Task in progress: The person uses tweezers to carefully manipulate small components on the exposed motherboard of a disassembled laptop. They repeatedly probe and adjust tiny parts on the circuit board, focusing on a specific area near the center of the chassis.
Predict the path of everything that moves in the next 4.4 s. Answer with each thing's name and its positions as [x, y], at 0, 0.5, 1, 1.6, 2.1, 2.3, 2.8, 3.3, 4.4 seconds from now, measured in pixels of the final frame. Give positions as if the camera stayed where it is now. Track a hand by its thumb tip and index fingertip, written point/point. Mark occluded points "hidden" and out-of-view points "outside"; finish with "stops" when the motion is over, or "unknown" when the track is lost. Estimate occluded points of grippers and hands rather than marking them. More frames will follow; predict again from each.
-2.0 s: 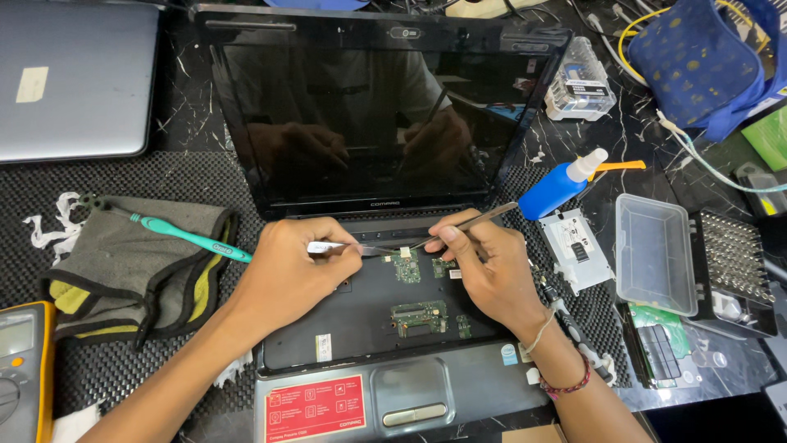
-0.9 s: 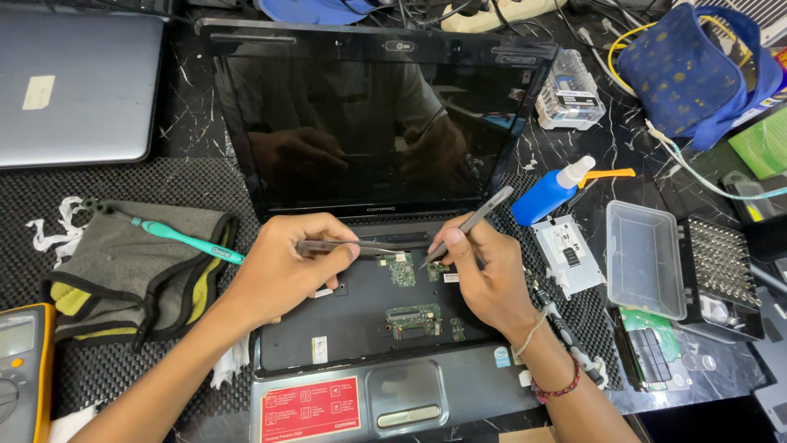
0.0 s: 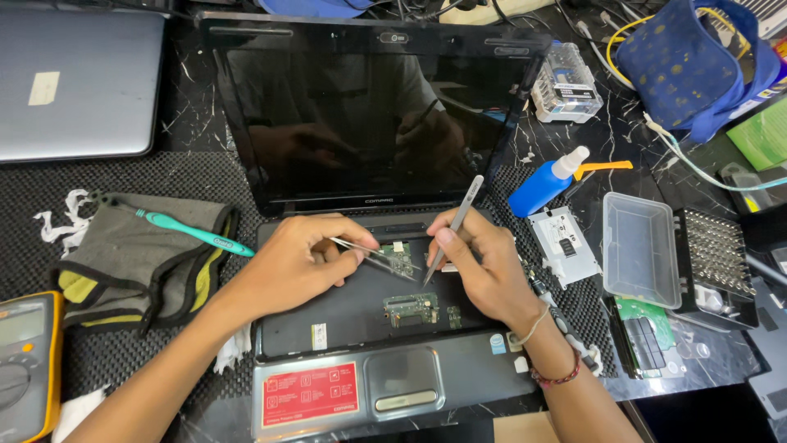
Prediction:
curved-tip metal tweezers: [369, 256] [375, 281] [377, 298] [380, 281] [383, 288] [383, 290] [381, 292] [381, 298] [382, 315]
straight metal tweezers: [455, 226] [476, 261] [497, 287] [460, 264] [442, 269] [442, 269] [442, 269] [460, 275] [492, 305]
left hand: [353, 258]/[375, 251] [380, 287]/[384, 281] [384, 307]/[387, 307] [373, 283]/[384, 276] [381, 301]/[384, 287] [388, 300]/[388, 282] [384, 299]/[378, 290] [381, 303]/[377, 296] [395, 316]/[395, 329]
right hand: [439, 232]/[427, 234] [459, 270]/[448, 269] [477, 294]/[467, 293] [465, 274]/[456, 254] [451, 301]/[449, 295] [431, 320]/[443, 313] [446, 323]/[430, 304] [474, 287]/[467, 272] [463, 313]/[476, 311]

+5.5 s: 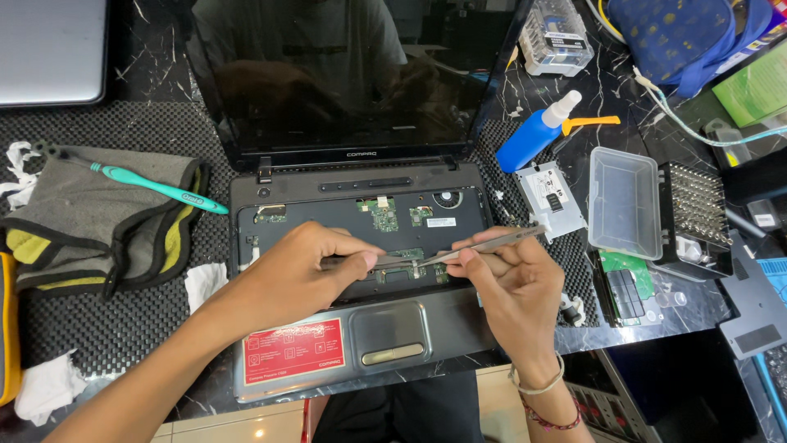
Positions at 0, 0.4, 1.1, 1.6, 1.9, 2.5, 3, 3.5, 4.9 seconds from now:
left hand: [373, 255]/[389, 271] [369, 265]/[385, 264] [352, 267]/[365, 282] [353, 266]/[364, 283] [358, 264]/[364, 283] [357, 265]/[361, 287] stops

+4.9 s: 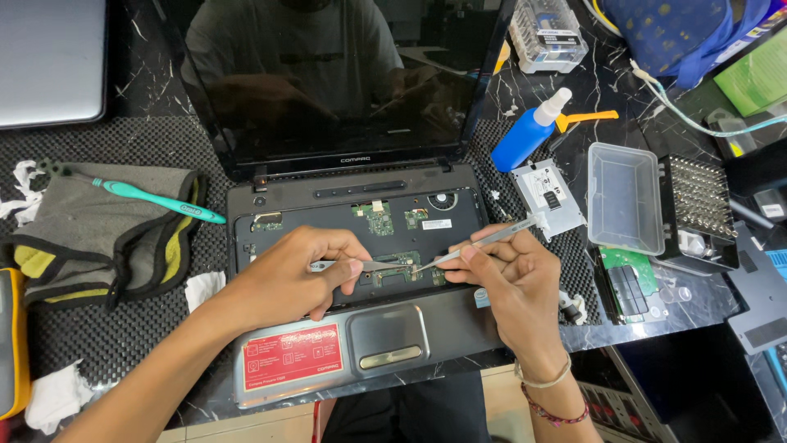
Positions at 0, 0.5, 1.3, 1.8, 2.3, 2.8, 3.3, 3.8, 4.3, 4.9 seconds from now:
curved-tip metal tweezers: [359, 266] [360, 266] [361, 266] [360, 268] [364, 266] [365, 267] [366, 265] [366, 263] [364, 267] [381, 280]
straight metal tweezers: [477, 245] [477, 246] [477, 244] [490, 244] [488, 240] [483, 249] [479, 258] [484, 258] [488, 255] [503, 250]
left hand: [350, 266]/[352, 290] [353, 267]/[355, 290] [352, 268]/[356, 290] [350, 271]/[351, 293] [352, 266]/[361, 292] [349, 267]/[369, 284] [356, 263]/[374, 280] [357, 263]/[371, 282] [359, 265]/[357, 300] [339, 293]/[344, 293]
right hand: [468, 248]/[469, 239] [468, 247]/[470, 239] [468, 247]/[470, 240] [479, 247]/[481, 237] [466, 246]/[469, 238] [458, 255]/[464, 249] [457, 262]/[463, 257] [459, 261]/[466, 258] [465, 260]/[473, 253] [480, 253]/[490, 247]

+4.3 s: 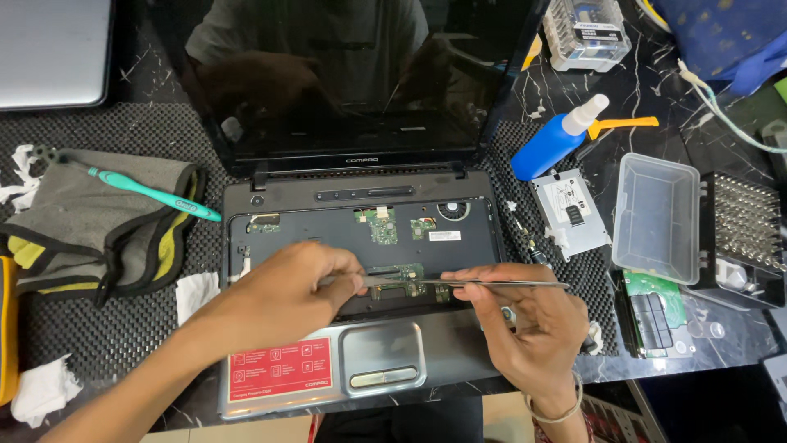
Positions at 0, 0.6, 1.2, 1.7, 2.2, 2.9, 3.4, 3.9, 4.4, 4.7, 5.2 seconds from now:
curved-tip metal tweezers: [362, 281] [381, 292] [376, 289] [378, 287] [379, 287] [381, 283] [383, 284] stops
straight metal tweezers: [497, 283] [514, 279] [513, 279] [514, 279] [515, 279] [514, 278] [514, 278] [515, 278] [514, 279] [514, 279] [496, 291]
left hand: [356, 279]/[351, 315] [336, 304]/[340, 304] [364, 301]/[339, 299] [361, 307]/[358, 286] [335, 278]/[366, 274] [347, 284]/[369, 270] [348, 286]/[371, 271] [346, 290]/[366, 278] [352, 290]/[366, 279] stops
right hand: [470, 286]/[479, 280] [488, 279]/[499, 274] [488, 280]/[498, 276] [489, 279]/[501, 273] [491, 278]/[501, 273] [490, 279]/[502, 273] [490, 279]/[499, 271] [490, 278]/[500, 271] [489, 279]/[498, 275] [489, 280]/[498, 272] [470, 291]/[478, 287]

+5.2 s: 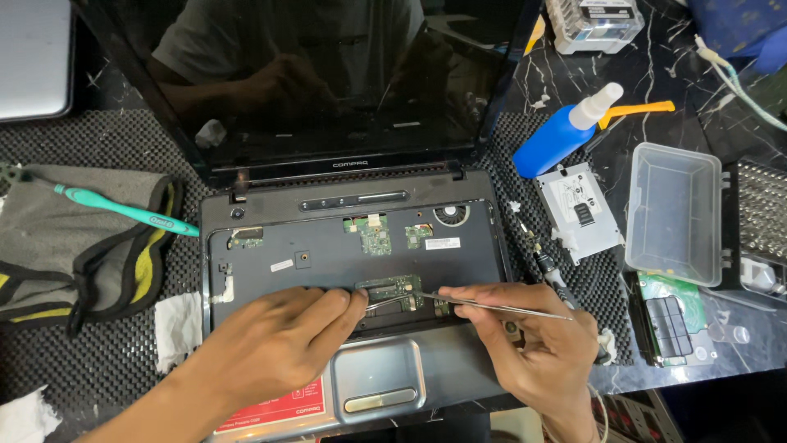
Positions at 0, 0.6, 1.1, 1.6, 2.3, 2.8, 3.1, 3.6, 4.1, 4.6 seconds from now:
left hand: [344, 309]/[357, 296] [340, 312]/[356, 297] [342, 313]/[356, 297] [343, 311]/[356, 298] [339, 309]/[353, 298] [347, 325]/[359, 308] [342, 329]/[360, 307] [341, 335]/[359, 310] stops

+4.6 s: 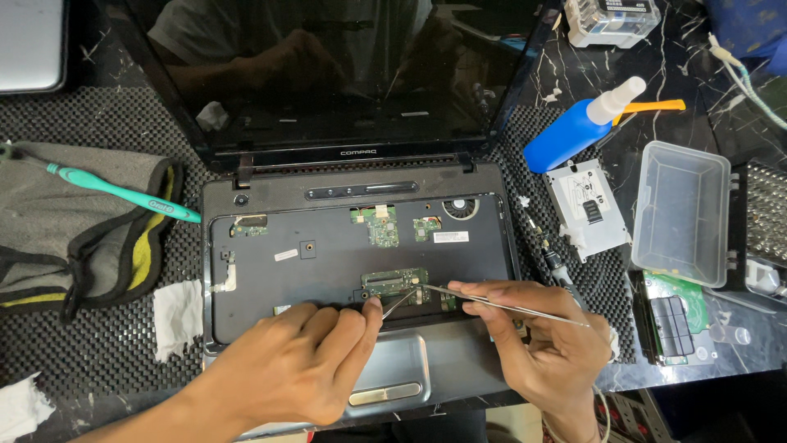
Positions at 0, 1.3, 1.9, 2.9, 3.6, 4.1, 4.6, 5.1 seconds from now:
left hand: [351, 330]/[370, 304] [338, 320]/[357, 304] [344, 320]/[359, 303] [348, 325]/[369, 304] stops
right hand: [480, 300]/[496, 300] [471, 302]/[479, 303] [484, 298]/[493, 299] stops

